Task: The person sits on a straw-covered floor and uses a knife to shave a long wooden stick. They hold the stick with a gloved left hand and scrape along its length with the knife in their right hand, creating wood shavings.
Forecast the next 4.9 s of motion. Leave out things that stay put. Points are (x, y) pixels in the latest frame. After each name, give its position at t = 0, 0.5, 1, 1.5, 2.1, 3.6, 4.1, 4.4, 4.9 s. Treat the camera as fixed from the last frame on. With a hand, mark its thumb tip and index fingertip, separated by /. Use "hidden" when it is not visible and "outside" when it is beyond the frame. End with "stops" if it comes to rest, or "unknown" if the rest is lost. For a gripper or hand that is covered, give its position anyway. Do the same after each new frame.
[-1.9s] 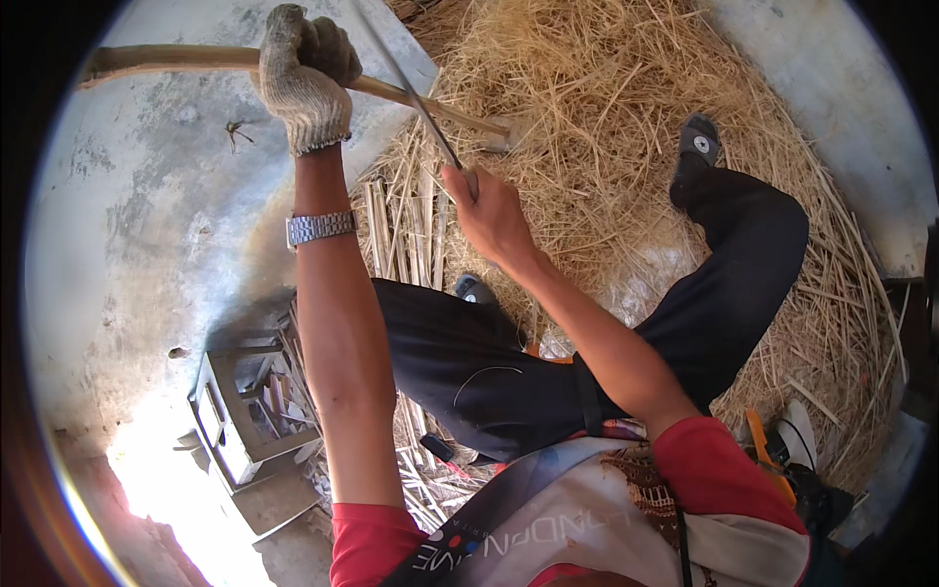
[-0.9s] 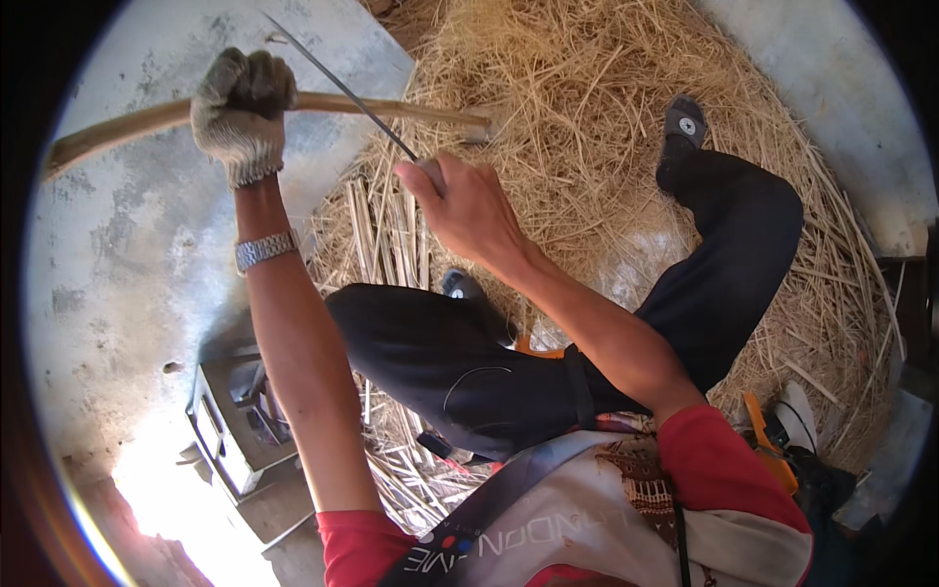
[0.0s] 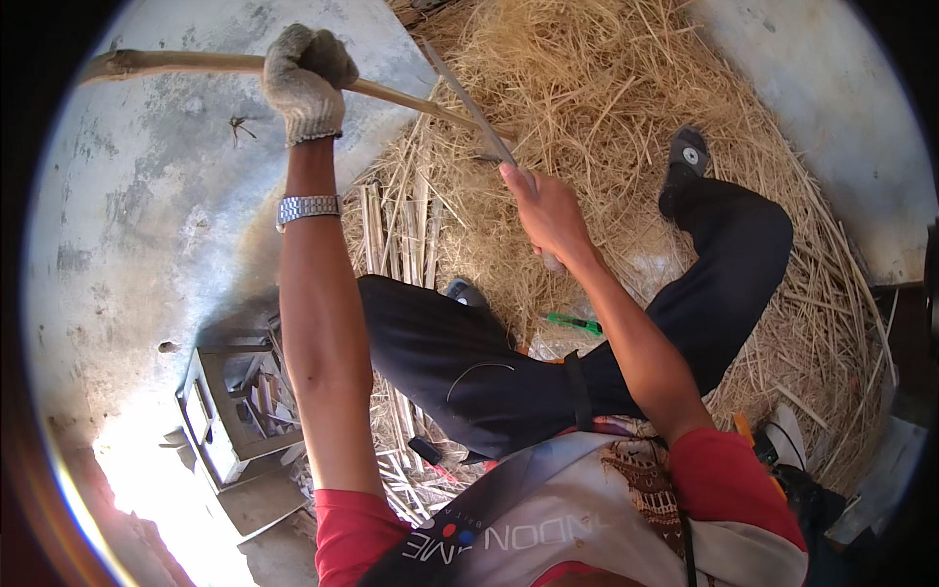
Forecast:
long bamboo stick: (359, 87) (358, 88) (360, 81) (349, 88) (351, 92) (373, 72) (393, 69) (394, 67) (366, 75)
machete with wooden handle: (496, 144) (424, 122) (473, 122) (478, 120) (465, 149) (512, 141) (472, 129) (526, 202) (475, 166)
left hand: (305, 34)/(296, 69) (298, 32)/(291, 68) (302, 26)/(296, 59) (287, 38)/(288, 61) (291, 39)/(297, 64) (314, 12)/(319, 30) outside outside (304, 16)/(297, 40)
right hand: (506, 170)/(514, 208) (449, 165)/(475, 203) (492, 168)/(506, 208) (478, 169)/(492, 209) (488, 198)/(508, 232) (530, 175)/(539, 225) (495, 185)/(507, 219) (520, 212)/(525, 240) (473, 198)/(490, 233)

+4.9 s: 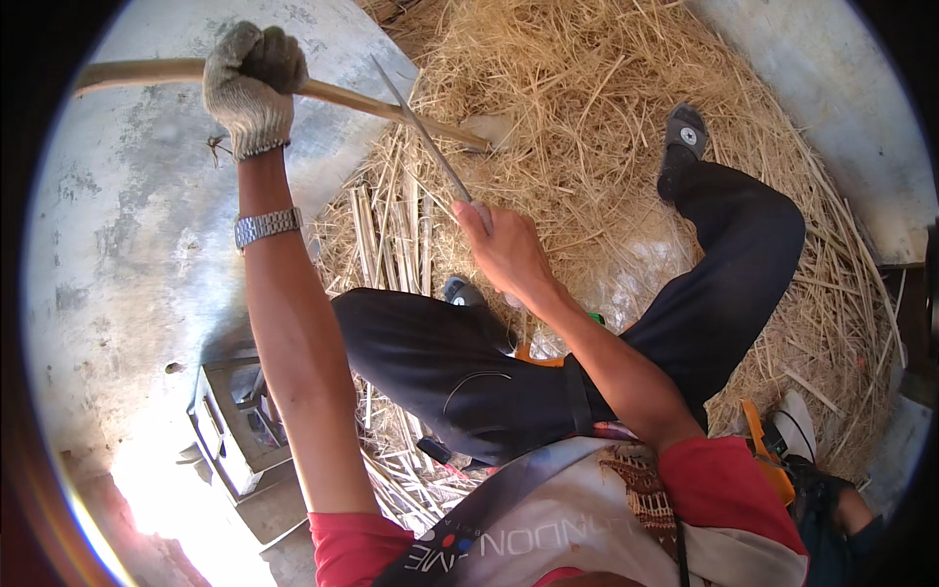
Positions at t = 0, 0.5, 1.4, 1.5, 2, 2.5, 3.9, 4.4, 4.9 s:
long bamboo stick: (317, 90) (305, 106) (301, 106) (293, 107) (312, 100) (304, 102) (286, 136) (290, 129) (298, 130)
machete with wooden handle: (448, 170) (403, 149) (515, 188) (523, 180) (506, 175) (521, 182) (506, 165) (519, 174) (508, 181)
left hand: (242, 40)/(239, 67) (239, 53)/(234, 92) (231, 53)/(232, 80) (228, 60)/(221, 97) (240, 54)/(232, 92) (231, 61)/(226, 97) (200, 109)/(199, 143) (207, 99)/(207, 134) (205, 97)/(209, 128)
right hand: (448, 206)/(471, 239) (430, 203)/(467, 238) (509, 193)/(519, 224) (519, 192)/(526, 216) (506, 190)/(519, 209) (525, 208)/(544, 226) (516, 180)/(529, 208) (525, 190)/(532, 213) (516, 205)/(528, 222)

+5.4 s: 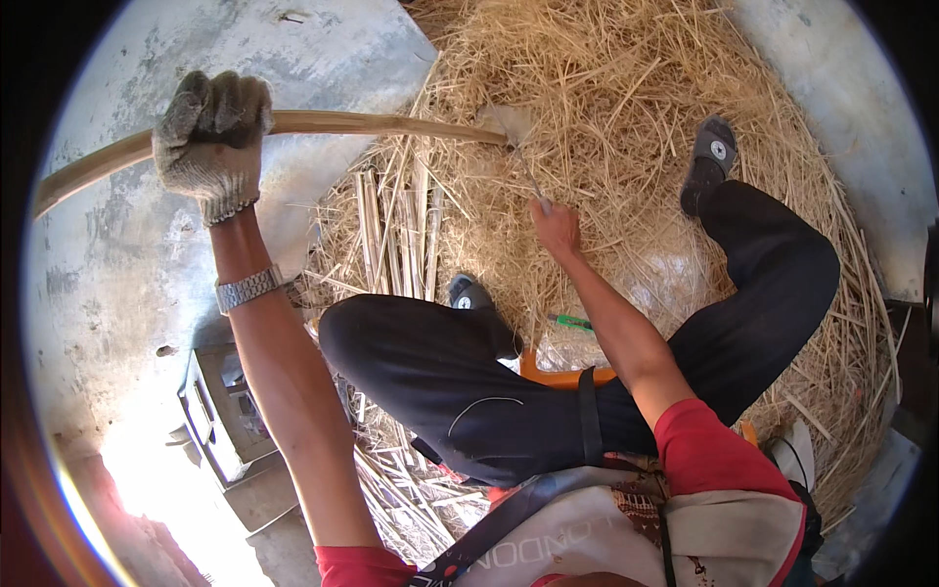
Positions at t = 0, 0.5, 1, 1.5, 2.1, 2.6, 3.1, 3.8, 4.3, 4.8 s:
long bamboo stick: (301, 120) (291, 125) (297, 124) (292, 136) (311, 90) (313, 88) (315, 81) (314, 88) (307, 113) (284, 140)
machete with wooden handle: (534, 186) (534, 187) (531, 178) (532, 185) (549, 184) (547, 189) (542, 159) (558, 181) (561, 211) (560, 237)
left hand: (190, 91)/(196, 123) (190, 101)/(195, 127) (184, 128)/(188, 143) (178, 120)/(187, 140) (204, 51)/(211, 64) (204, 52)/(215, 56) (208, 36)/(214, 42) (200, 55)/(209, 59) (192, 107)/(204, 104) (149, 142)/(198, 135)
right hand: (531, 200)/(542, 219) (542, 213)/(550, 237) (534, 200)/(548, 219) (534, 207)/(544, 225) (541, 202)/(554, 216) (536, 211)/(546, 227) (533, 198)/(541, 218) (543, 205)/(552, 227) (575, 235)/(591, 235) (581, 322)/(592, 303)

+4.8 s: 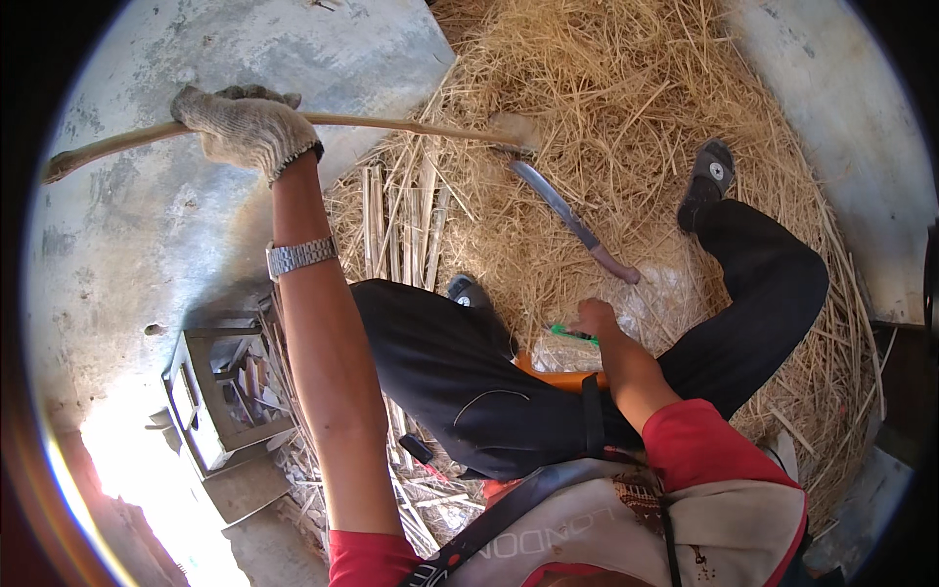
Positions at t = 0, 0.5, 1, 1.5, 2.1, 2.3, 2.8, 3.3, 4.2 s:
long bamboo stick: (323, 119) (217, 104) (181, 110) (263, 301) (395, 432) (403, 443) (338, 357) (406, 376) (432, 351)
green utility knife: (574, 333) (594, 273) (621, 278) (762, 309) outside outside (397, 498) (428, 441) (483, 428)
right hand: (574, 332)/(585, 314) (590, 274)/(590, 264) (638, 172)/(655, 162) (651, 205)/(660, 126) (547, 363)/(524, 310) (545, 383)/(534, 345) (461, 405)/(457, 374) (478, 411)/(468, 380) (514, 295)/(523, 283)

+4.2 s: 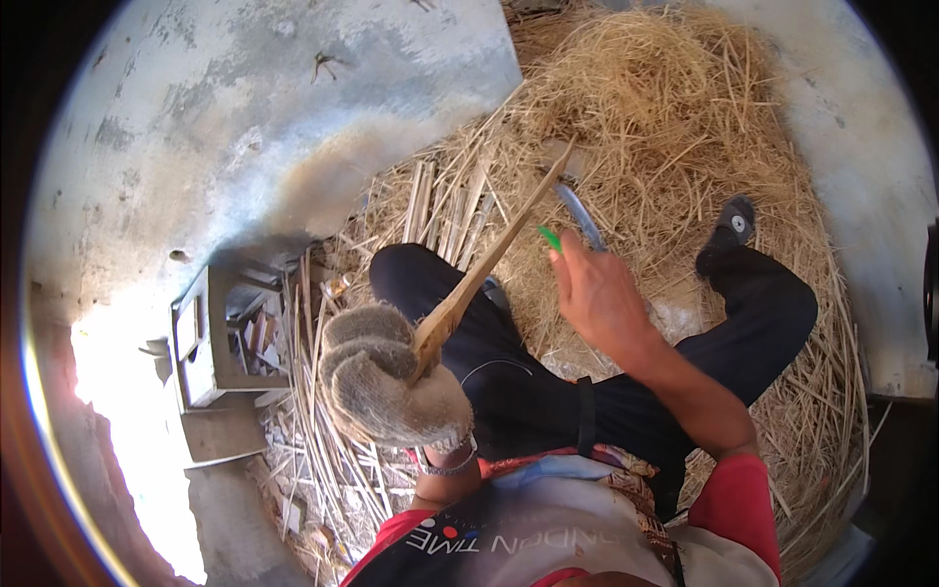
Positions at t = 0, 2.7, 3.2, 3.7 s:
green utility knife: (552, 239) (519, 314) (519, 297) (544, 255)
right hand: (547, 267)/(556, 260) (546, 323)/(559, 318) (546, 300)/(556, 291) (543, 289)/(542, 252)

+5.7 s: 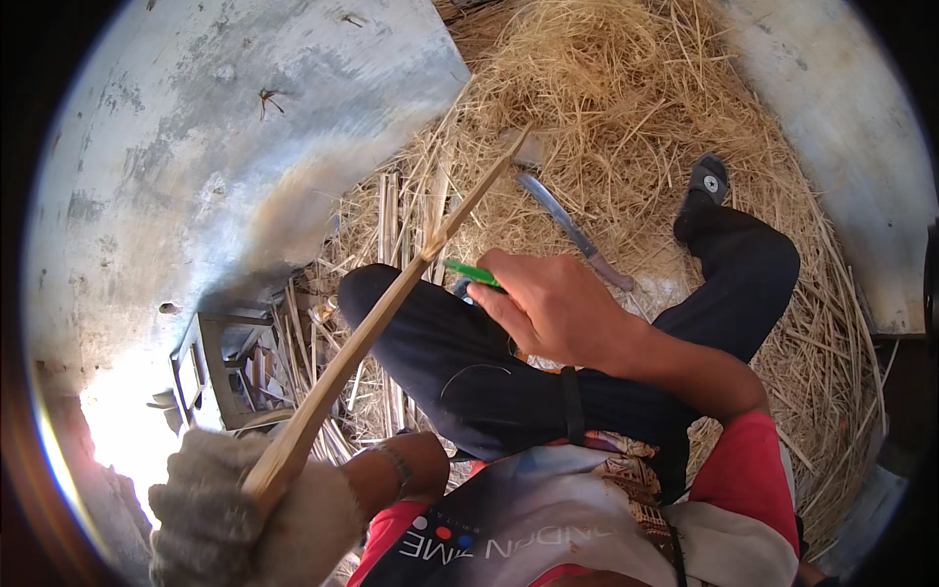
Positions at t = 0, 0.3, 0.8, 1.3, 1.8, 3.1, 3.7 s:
long bamboo stick: (403, 283) (417, 314) (415, 344) (415, 382) (416, 396) (437, 368) (428, 350)
green utility knife: (472, 273) (472, 292) (461, 306) (506, 259) (485, 315) (500, 268) (502, 242)
left hand: (222, 481)/(257, 457) (204, 494)/(247, 468) (193, 545)/(259, 519) (253, 521)/(286, 515) (351, 458)/(332, 519) (236, 528)/(275, 510) (208, 533)/(258, 517)
right hand: (483, 292)/(503, 284) (481, 316)/(500, 304) (487, 320)/(506, 310) (511, 283)/(529, 273) (490, 337)/(505, 324) (505, 290)/(520, 274) (506, 262)/(513, 266)

